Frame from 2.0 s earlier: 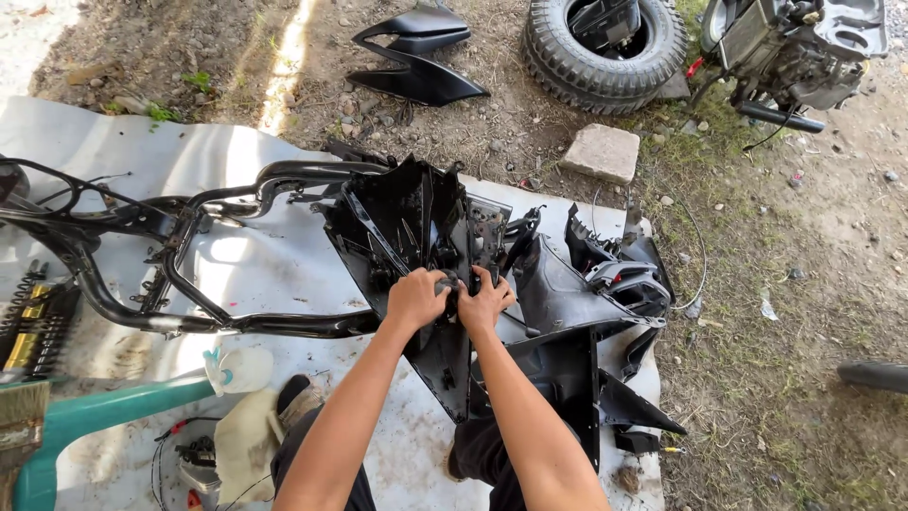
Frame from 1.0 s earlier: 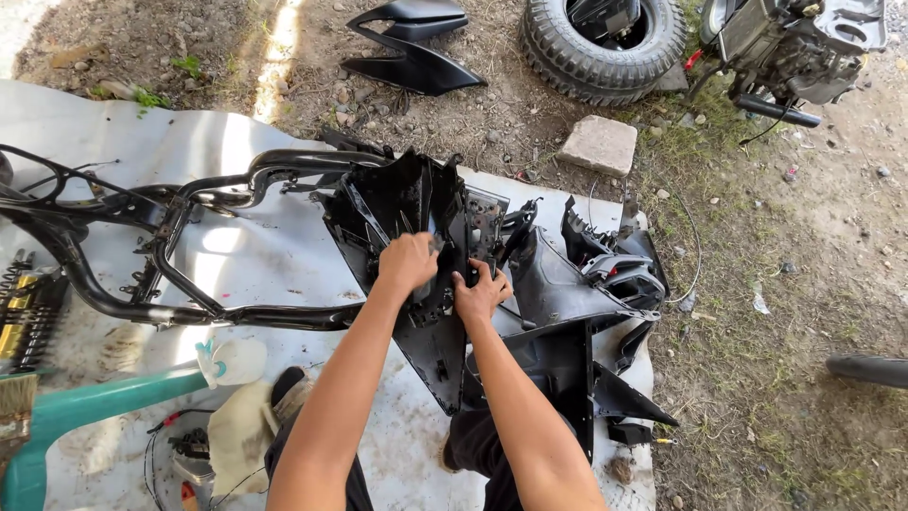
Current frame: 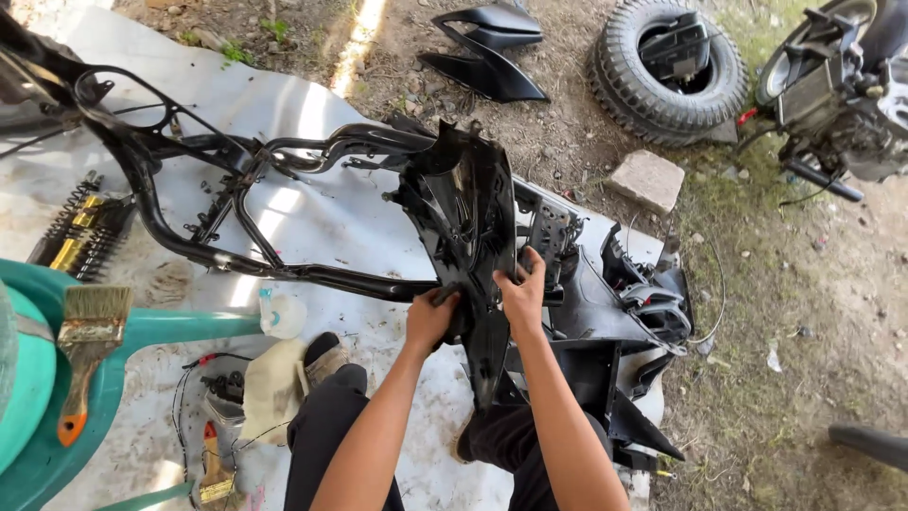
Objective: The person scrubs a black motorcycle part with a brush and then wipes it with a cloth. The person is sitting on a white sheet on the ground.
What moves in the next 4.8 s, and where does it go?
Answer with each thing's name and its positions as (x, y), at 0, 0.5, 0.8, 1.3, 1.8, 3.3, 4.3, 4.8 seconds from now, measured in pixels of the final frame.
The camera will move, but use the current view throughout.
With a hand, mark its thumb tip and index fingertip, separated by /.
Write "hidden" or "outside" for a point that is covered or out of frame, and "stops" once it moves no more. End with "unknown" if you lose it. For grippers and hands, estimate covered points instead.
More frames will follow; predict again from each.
large black pointed motorcycle fairing: (471, 244) (463, 231) (471, 264) (480, 261) (479, 261) (503, 252) stops
dark gray cloth with yellow trim: (451, 312) (447, 302) (442, 302) (444, 315) (444, 315) (485, 385) (494, 327) (469, 270)
left hand: (455, 294)/(447, 291) (447, 281)/(434, 276) (443, 280)/(433, 278) (453, 294)/(436, 291) (453, 297)/(436, 288) (501, 380)/(510, 369) (501, 337)/(498, 319) (467, 281)/(469, 260)
right hand: (499, 272)/(523, 250) (489, 271)/(478, 222) (478, 284)/(453, 248) (477, 305)/(472, 261) (474, 309)/(471, 262) (535, 270)/(552, 278) stops

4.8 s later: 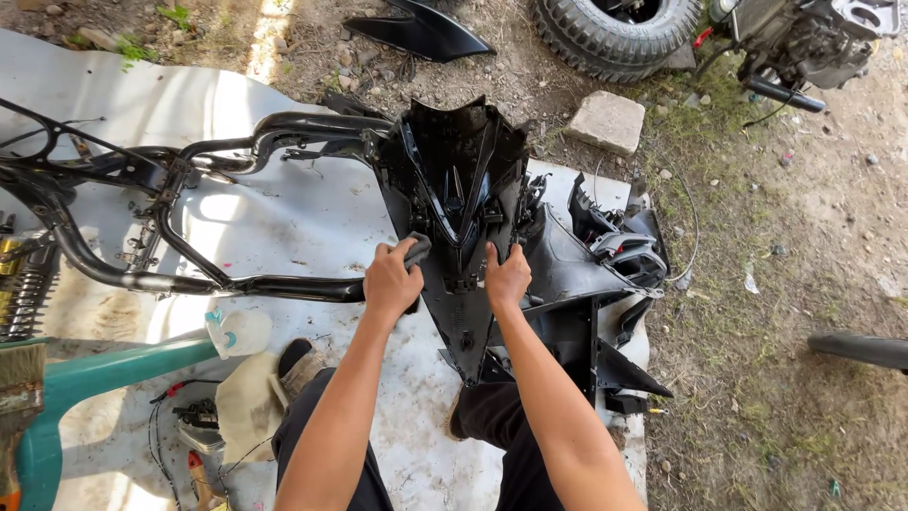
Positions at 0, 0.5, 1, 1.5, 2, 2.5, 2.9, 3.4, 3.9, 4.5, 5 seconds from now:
large black pointed motorcycle fairing: (457, 224) (457, 220) (456, 223) (454, 225) (450, 222) (424, 229) (436, 225) (433, 227) (430, 231) (434, 229) (436, 225)
dark gray cloth with yellow trim: (414, 253) (427, 383) (435, 366) (466, 297) (491, 246) (481, 209) (444, 287) (473, 245) (455, 234) (441, 299) (459, 249)
left hand: (414, 265)/(413, 241) (447, 342)/(440, 332) (467, 342)/(471, 330) (480, 261)/(476, 248) (501, 234)/(499, 227) (497, 166)/(491, 160) (461, 247)/(459, 239) (477, 243)/(474, 234) (471, 192)/(467, 182) (447, 261)/(446, 259) (462, 244)/(459, 234)
right hand: (489, 243)/(509, 250) (490, 242)/(512, 248) (488, 245)/(509, 249) (501, 242)/(502, 257) (497, 246)/(500, 254) (473, 248)/(481, 256) (479, 243)/(484, 254) (479, 238)/(484, 259) (472, 249)/(486, 259) stops

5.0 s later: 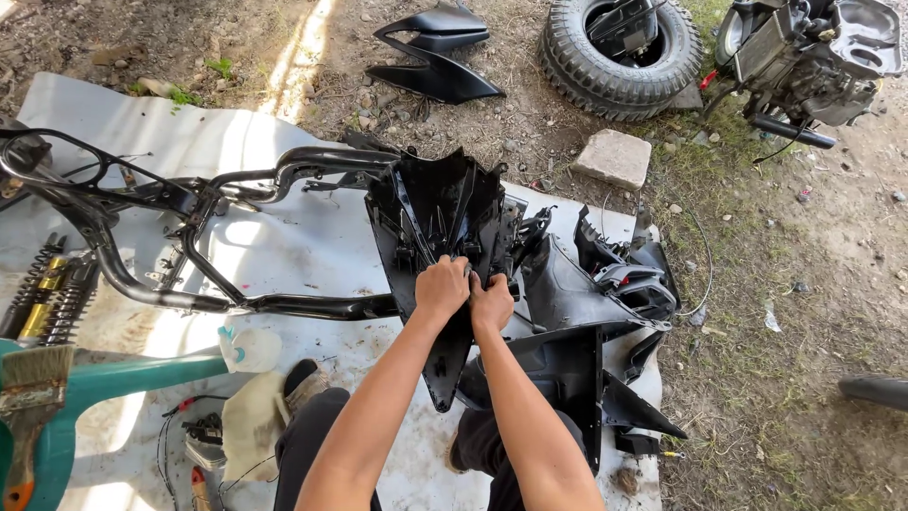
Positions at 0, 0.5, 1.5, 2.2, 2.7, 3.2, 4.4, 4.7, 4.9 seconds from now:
dark gray cloth with yellow trim: (463, 277) (409, 328) (431, 350) (416, 324) (431, 338) (423, 318) (393, 322) (358, 312) (361, 286)
left hand: (466, 272)/(463, 263) (420, 294)/(416, 285) (447, 312)/(449, 304) (423, 287)/(421, 279) (451, 303)/(452, 295) (439, 287)/(427, 274) (402, 286)/(405, 280) (375, 281)/(375, 273) (361, 252)/(357, 243)
right hand: (473, 273)/(491, 286) (488, 271)/(507, 279) (483, 263)/(508, 241) (468, 258)/(490, 237) (467, 257)/(487, 236) (466, 256)/(487, 237) (462, 257)/(481, 236) stops

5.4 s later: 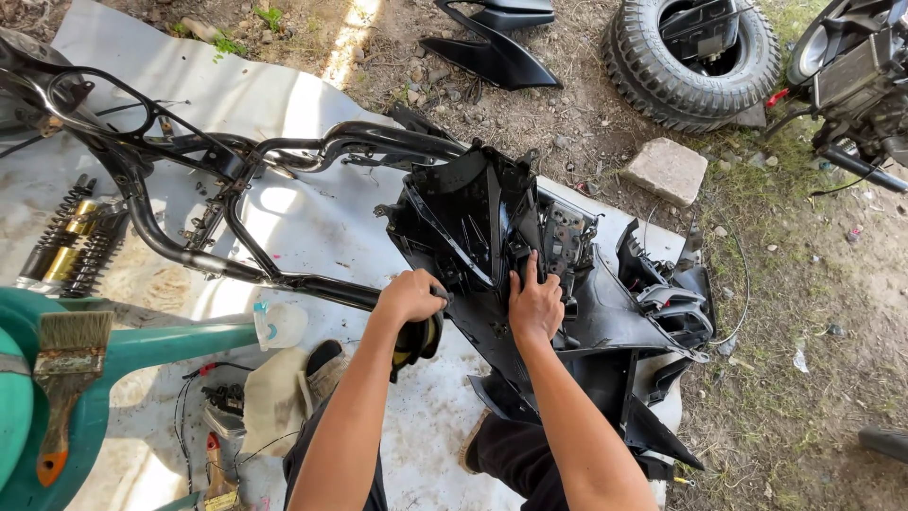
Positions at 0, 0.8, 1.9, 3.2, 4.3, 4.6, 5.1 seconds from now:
large black pointed motorcycle fairing: (480, 267) (480, 262) (477, 263) (471, 259) (498, 213) (476, 236) (484, 263)
dark gray cloth with yellow trim: (418, 334) (427, 331) (415, 307) (429, 324) (416, 294) (413, 293) (409, 330)
left hand: (440, 305)/(445, 295) (442, 293)/(438, 286) (427, 271)/(426, 261) (442, 280)/(441, 276) (410, 254)/(411, 249) (410, 254)/(412, 249) (417, 289)/(410, 292)
right hand: (513, 273)/(535, 251) (514, 272)/(536, 250) (512, 274)/(533, 252) (507, 277)/(525, 252) (546, 239)/(545, 218) (523, 266)/(504, 240) (485, 300)/(482, 261)

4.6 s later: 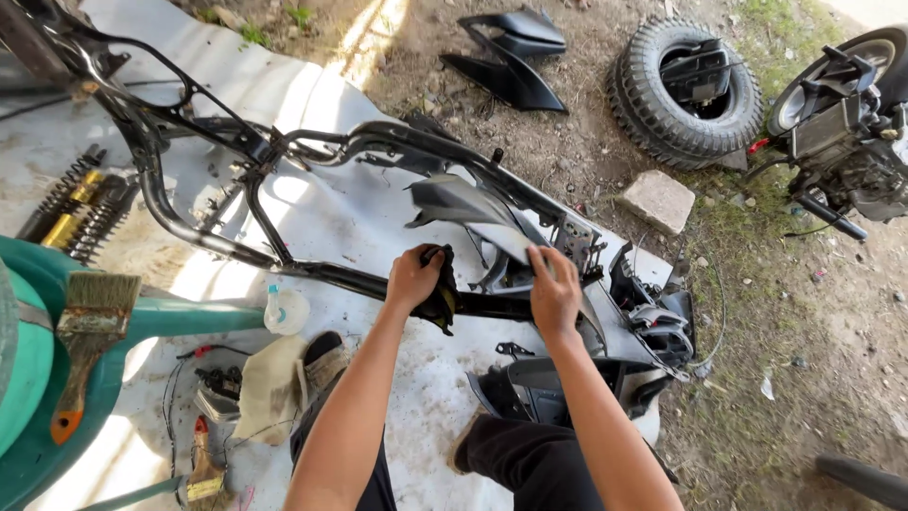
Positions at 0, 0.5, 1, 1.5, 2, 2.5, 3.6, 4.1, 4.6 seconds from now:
large black pointed motorcycle fairing: (504, 241) (504, 270) (511, 278) (527, 218) (554, 271) (560, 301) (567, 313) (553, 314) (548, 315)
dark gray cloth with yellow trim: (438, 291) (427, 329) (428, 321) (425, 289) (418, 305) (429, 329) (541, 308) (621, 326) (603, 340)
left hand: (440, 253)/(439, 250) (438, 289)/(429, 292) (439, 280)/(429, 285) (426, 254)/(432, 247) (423, 263)/(430, 266) (452, 294)/(452, 297) (536, 273)/(530, 266) (630, 341)/(610, 301) (605, 315)/(594, 302)
right hand: (545, 273)/(532, 247) (501, 305)/(503, 268) (507, 307)/(504, 271) (573, 224)/(579, 224) (585, 247)/(609, 229) (577, 258)/(585, 252) (609, 282)/(612, 276) (609, 301)/(607, 285) (601, 298)/(603, 295)

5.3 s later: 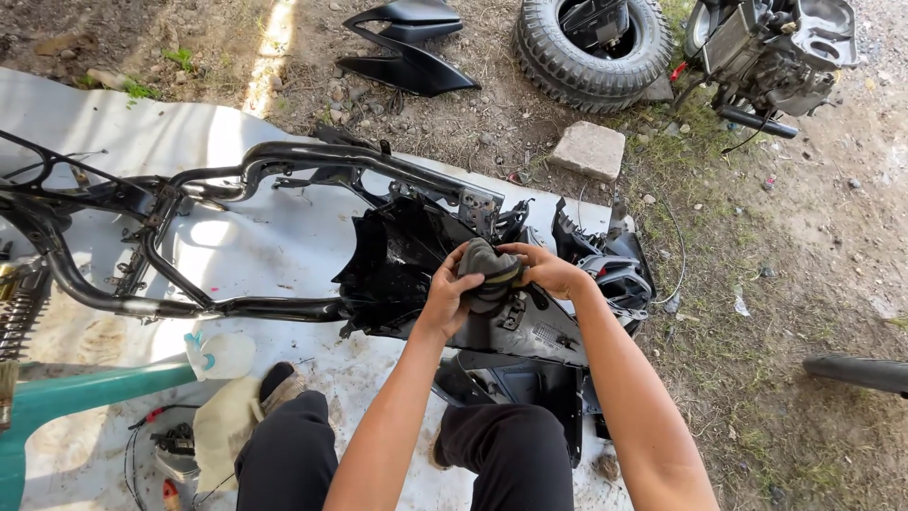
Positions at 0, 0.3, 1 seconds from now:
large black pointed motorcycle fairing: (451, 284) (451, 289) (422, 238)
dark gray cloth with yellow trim: (487, 275) (456, 278) (379, 287)
left hand: (481, 276)/(473, 244) (446, 293)/(441, 243) (363, 277)/(366, 256)
right hand: (517, 282)/(493, 247) (508, 279)/(494, 258) (465, 253)/(466, 243)

